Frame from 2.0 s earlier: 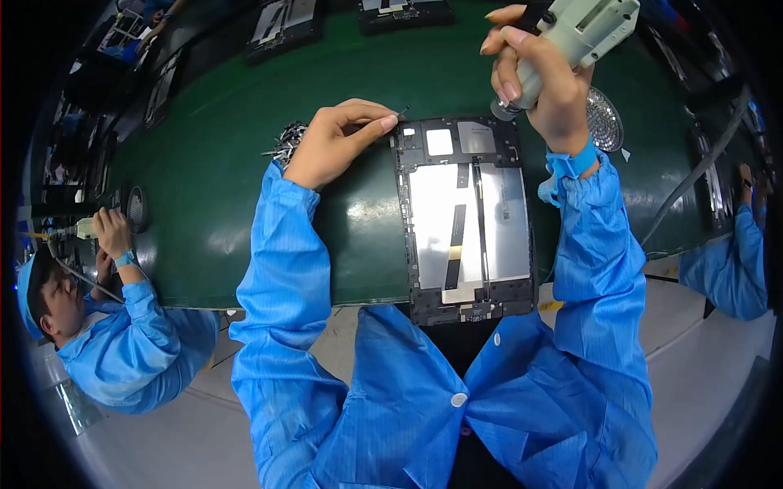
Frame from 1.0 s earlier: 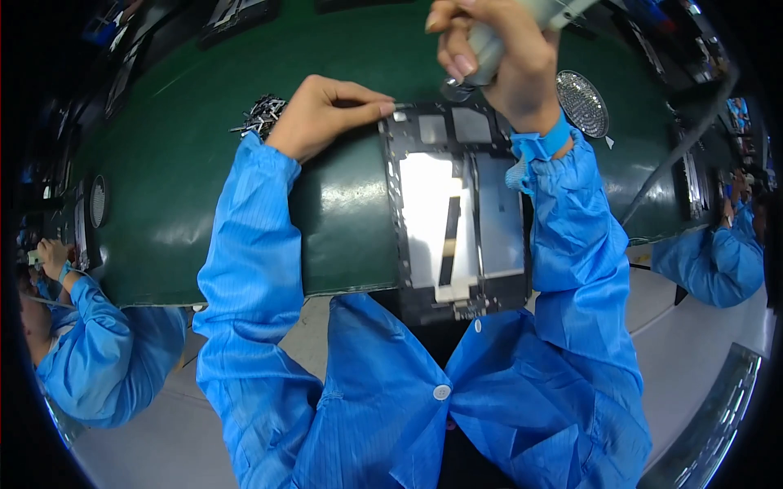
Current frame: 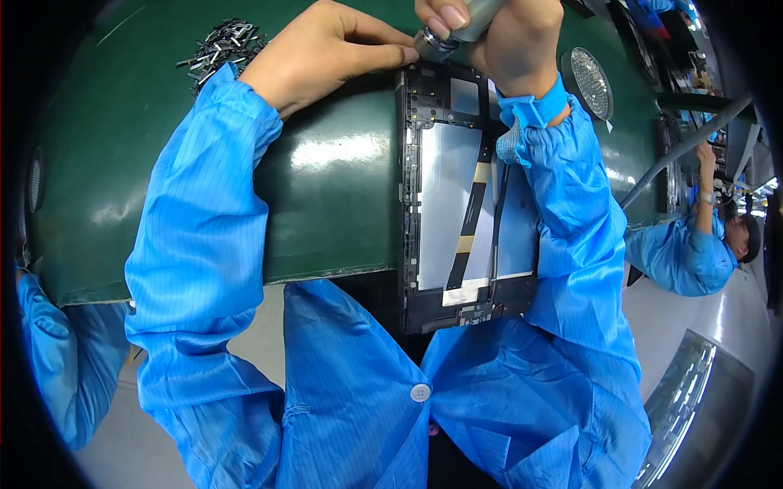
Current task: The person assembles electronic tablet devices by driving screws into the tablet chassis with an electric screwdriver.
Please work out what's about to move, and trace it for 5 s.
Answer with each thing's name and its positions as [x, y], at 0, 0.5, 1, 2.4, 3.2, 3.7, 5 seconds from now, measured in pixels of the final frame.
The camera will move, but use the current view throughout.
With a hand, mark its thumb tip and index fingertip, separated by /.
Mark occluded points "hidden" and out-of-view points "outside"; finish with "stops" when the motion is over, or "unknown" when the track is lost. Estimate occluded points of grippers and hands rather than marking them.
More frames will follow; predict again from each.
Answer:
pale green electric screwdriver: [475, 15] [470, 26] [458, 33] [657, 73] [656, 70] [641, 73] [630, 79]
open black tablet chassis: [467, 199] [469, 203] [477, 204] outside outside stops
open black tablet chassis: hidden hidden hidden hidden outside outside [482, 61]
left hand: [394, 56]/[402, 52] [398, 57]/[404, 53] [392, 60]/[390, 57] outside unknown
right hand: outside outside outside [628, 56]/[627, 43] [633, 53]/[628, 40] [633, 43]/[627, 41] [631, 50]/[622, 51]

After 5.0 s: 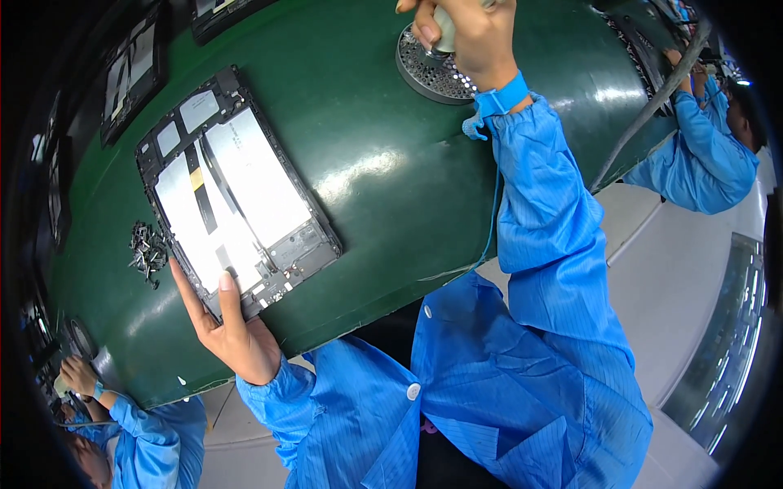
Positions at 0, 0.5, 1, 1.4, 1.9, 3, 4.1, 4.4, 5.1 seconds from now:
pale green electric screwdriver: [450, 20] outside outside outside outside [260, 93] [219, 241] [218, 242] [212, 244]
open black tablet chassis: [232, 196] [297, 228] [334, 228] [334, 228] [334, 228] [373, 267] [349, 298] [349, 300] [340, 310]
small metal bracket: hidden hidden hidden [144, 269] [230, 138] [279, 166] hidden hidden hidden
left hand: [217, 278]/[177, 260] [317, 309]/[246, 287] [159, 273]/[153, 285] [143, 281]/[141, 277] [218, 149]/[225, 140] [263, 179]/[269, 170] [243, 185]/[253, 164] [245, 183]/[254, 164] [243, 188]/[253, 176]
right hand: outside outside outside outside [314, 14]/[282, 2] [165, 84]/[164, 79] [123, 208]/[155, 207] [120, 209]/[141, 202] [110, 227]/[137, 231]

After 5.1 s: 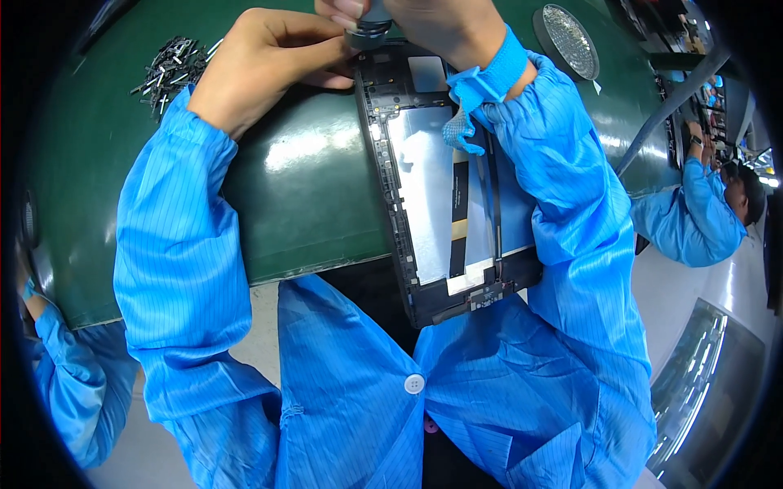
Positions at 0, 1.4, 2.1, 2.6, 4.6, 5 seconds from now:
pale green electric screwdriver: [373, 17] outside [645, 41] [643, 17] [650, 37] [669, 51]
open black tablet chassis: [447, 186] [657, 135] hidden hidden hidden hidden
open black tablet chassis: hidden hidden hidden hidden [524, 109] [534, 137]
left hand: [329, 51]/[338, 50] [421, 235]/[405, 169] unknown

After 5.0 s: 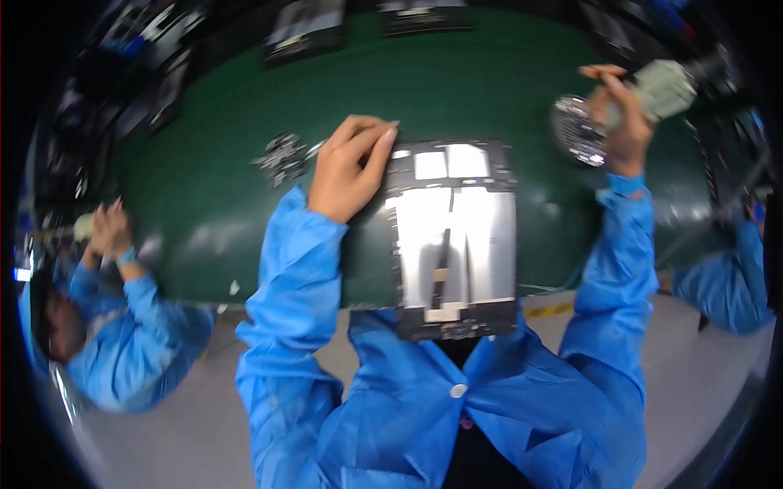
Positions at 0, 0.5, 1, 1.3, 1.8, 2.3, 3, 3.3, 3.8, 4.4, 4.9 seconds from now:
pale green electric screwdriver: [651, 95] [649, 90] [629, 92] [599, 92] [603, 98] [602, 98] [608, 104] [605, 110] [496, 131] [395, 192] [395, 198]
open black tablet chassis: [453, 238] [447, 241] [447, 241] [447, 241] [447, 241] [447, 241] [447, 241] [447, 241] [466, 275] [460, 281] [466, 277]
small metal bracket: hidden [262, 158] [290, 155] [375, 143] [383, 135] [367, 151] [370, 128] [394, 136] [417, 175] hidden hidden
left hand: [386, 133]/[384, 128] [253, 159]/[246, 157] [274, 160]/[275, 151] [341, 147]/[360, 138] [375, 141]/[372, 114] [345, 140]/[343, 131] [358, 132]/[363, 119] [377, 141]/[379, 131] [397, 179]/[402, 168] [402, 189]/[411, 175] [397, 181]/[408, 168]
right hand: [613, 78]/[596, 68] [610, 73]/[589, 59] [570, 82]/[545, 70] [536, 89]/[513, 76] [542, 94]/[523, 79] [540, 95]/[520, 79] [542, 101]/[521, 89] [538, 103]/[516, 90] [418, 108]/[413, 117] [350, 141]/[346, 150] [353, 137]/[349, 152]

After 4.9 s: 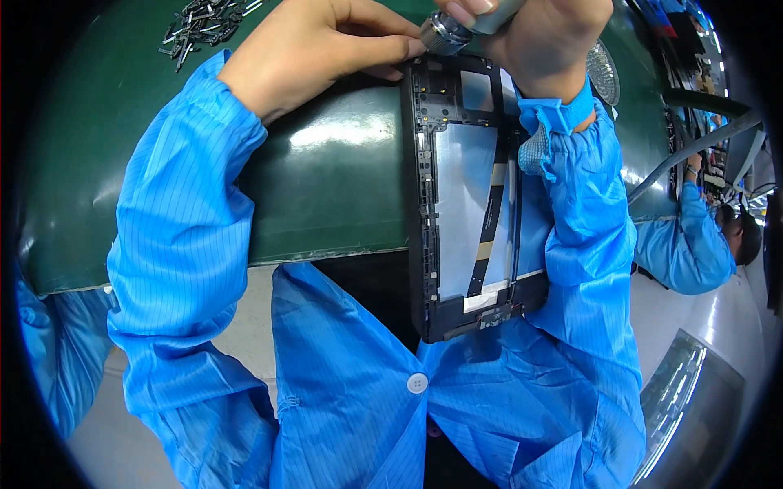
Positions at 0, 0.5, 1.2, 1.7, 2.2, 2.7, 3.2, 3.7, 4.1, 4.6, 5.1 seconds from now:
pale green electric screwdriver: [471, 17] [452, 20] outside [663, 27] [672, 84] [667, 80] [689, 86] [651, 59] [655, 61] [645, 61] [642, 60]
open black tablet chassis: [475, 198] [476, 202] [489, 204] outside hidden hidden hidden hidden hidden hidden hidden
open black tablet chassis: hidden hidden hidden hidden hidden hidden outside [427, 143] [430, 141] [442, 137] [438, 139]
left hand: [397, 46]/[405, 41] [385, 49]/[391, 48] [463, 290]/[448, 214] [389, 80]/[348, 14] unknown
right hand: outside outside outside outside [643, 57]/[642, 46] [637, 52]/[635, 44] [667, 61]/[658, 51] [634, 30]/[620, 26] [636, 32]/[620, 30] [630, 30]/[617, 30] [629, 29]/[615, 29]

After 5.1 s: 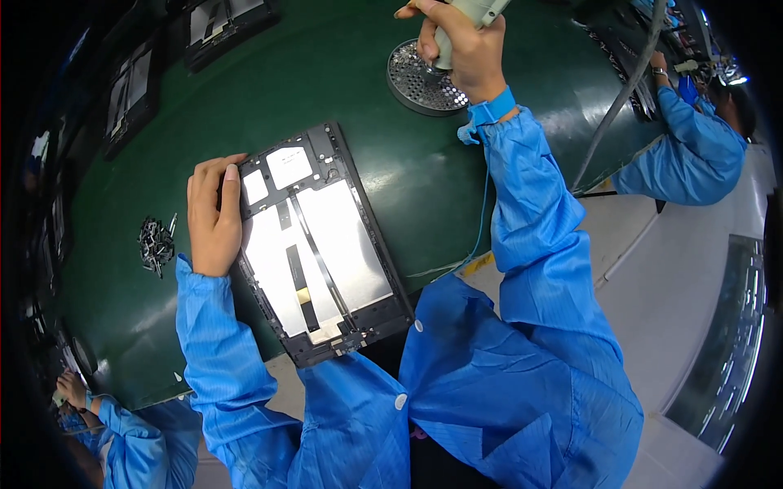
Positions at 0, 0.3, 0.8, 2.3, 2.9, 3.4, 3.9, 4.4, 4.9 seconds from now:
pale green electric screwdriver: [467, 17] [465, 17] [479, 17] [479, 9] [483, 20] [494, 22] [478, 30] [446, 19] [276, 89]
open black tablet chassis: [318, 244] [323, 243] [331, 241] [342, 242] [342, 242] [342, 242] [342, 242] [342, 242] [387, 262]
small metal bracket: hidden hidden hidden [169, 264] [238, 185] [225, 202] [237, 168] [259, 157] [301, 176]
right hand: outside/[412, 12] outside/[408, 14] [436, 2]/[425, 11] [410, 13]/[380, 5] [408, 34]/[378, 22] [426, 38]/[392, 23] [403, 42]/[375, 32] [382, 41]/[343, 26] [187, 105]/[200, 107]

